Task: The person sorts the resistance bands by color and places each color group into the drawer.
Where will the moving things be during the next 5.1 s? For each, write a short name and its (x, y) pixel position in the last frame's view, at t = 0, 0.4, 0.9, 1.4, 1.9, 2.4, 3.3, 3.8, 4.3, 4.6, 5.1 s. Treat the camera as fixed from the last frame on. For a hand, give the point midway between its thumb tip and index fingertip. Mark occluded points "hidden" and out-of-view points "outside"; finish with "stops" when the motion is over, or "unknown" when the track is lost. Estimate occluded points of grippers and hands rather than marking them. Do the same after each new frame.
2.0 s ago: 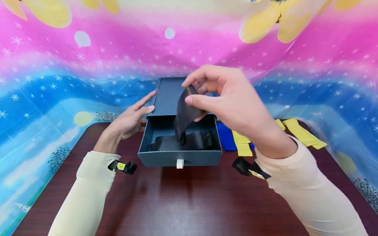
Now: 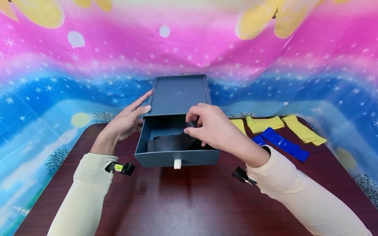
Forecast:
top gray drawer with white handle: (178, 144) (178, 144) (178, 144) (178, 144) (178, 144) (178, 144) (178, 137) (178, 129) (178, 123) stops
right hand: (187, 128) (194, 126) (201, 127) (197, 139) (190, 164) (180, 169) (175, 153) (177, 136) (178, 130) (178, 128) (184, 130)

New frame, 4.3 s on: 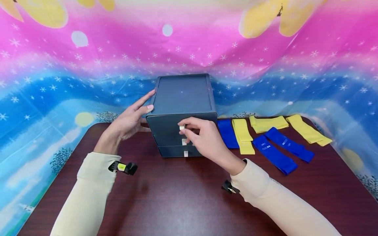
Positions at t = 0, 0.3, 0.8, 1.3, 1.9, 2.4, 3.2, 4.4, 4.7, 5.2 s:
middle gray drawer with white handle: (178, 140) (178, 140) (178, 140) (178, 140) (179, 139) (182, 143) (183, 156) stops
right hand: (180, 129) (181, 128) (186, 130) (188, 142) (182, 144) (182, 154) (181, 180) (248, 157) (270, 155) (284, 161)

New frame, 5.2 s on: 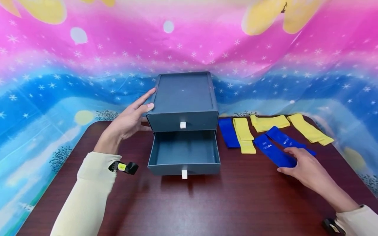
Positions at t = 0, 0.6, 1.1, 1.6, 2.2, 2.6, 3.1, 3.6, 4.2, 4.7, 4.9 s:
blue resistance band: (275, 153) (276, 153) (275, 152) (271, 148) (265, 139) (255, 134) (225, 128) (190, 136) (161, 146) (167, 151) (172, 152)
right hand: (285, 161) (288, 164) (289, 161) (284, 150) (278, 139) (266, 133) (236, 127) (195, 132) (161, 141) (168, 148) (176, 151)

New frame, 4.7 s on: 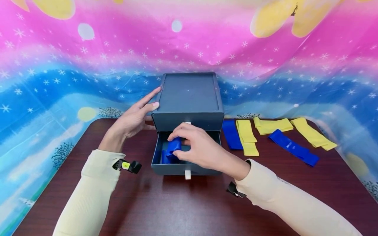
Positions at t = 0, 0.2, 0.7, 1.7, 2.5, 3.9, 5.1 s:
blue resistance band: (172, 151) (177, 152) (187, 154) stops
blue resistance band: (294, 147) (294, 147) (294, 147) (294, 147) (294, 147) (280, 137) (262, 123)
right hand: (172, 147) (180, 151) (199, 151) (256, 130) (272, 128) (275, 135) (274, 113)

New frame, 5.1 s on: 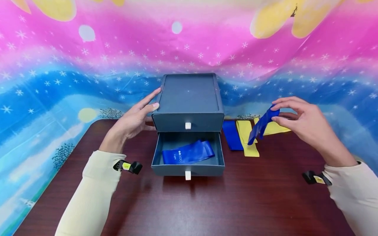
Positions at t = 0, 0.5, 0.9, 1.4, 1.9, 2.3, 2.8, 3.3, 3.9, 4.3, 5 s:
blue resistance band: (262, 124) (254, 116) (234, 115) (193, 130) (169, 142) (161, 145) (163, 149) (180, 154) (189, 156) stops
right hand: (274, 114) (265, 106) (244, 107) (198, 124) (169, 134) (158, 135) (162, 139) (190, 153) (213, 151) (229, 140) (237, 139)

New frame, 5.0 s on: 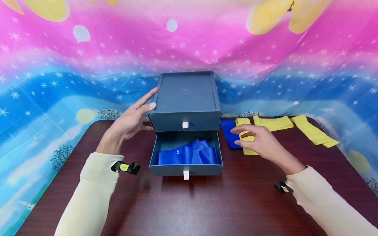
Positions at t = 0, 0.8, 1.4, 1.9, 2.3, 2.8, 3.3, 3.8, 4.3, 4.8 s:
blue resistance band: (229, 134) (229, 134) (229, 131) (230, 132) (231, 134) (237, 138) (242, 139) (246, 135) (240, 128) (213, 130)
right hand: (235, 138) (231, 146) (231, 146) (231, 145) (235, 141) (241, 134) (248, 128) (253, 121) (247, 112) (218, 113)

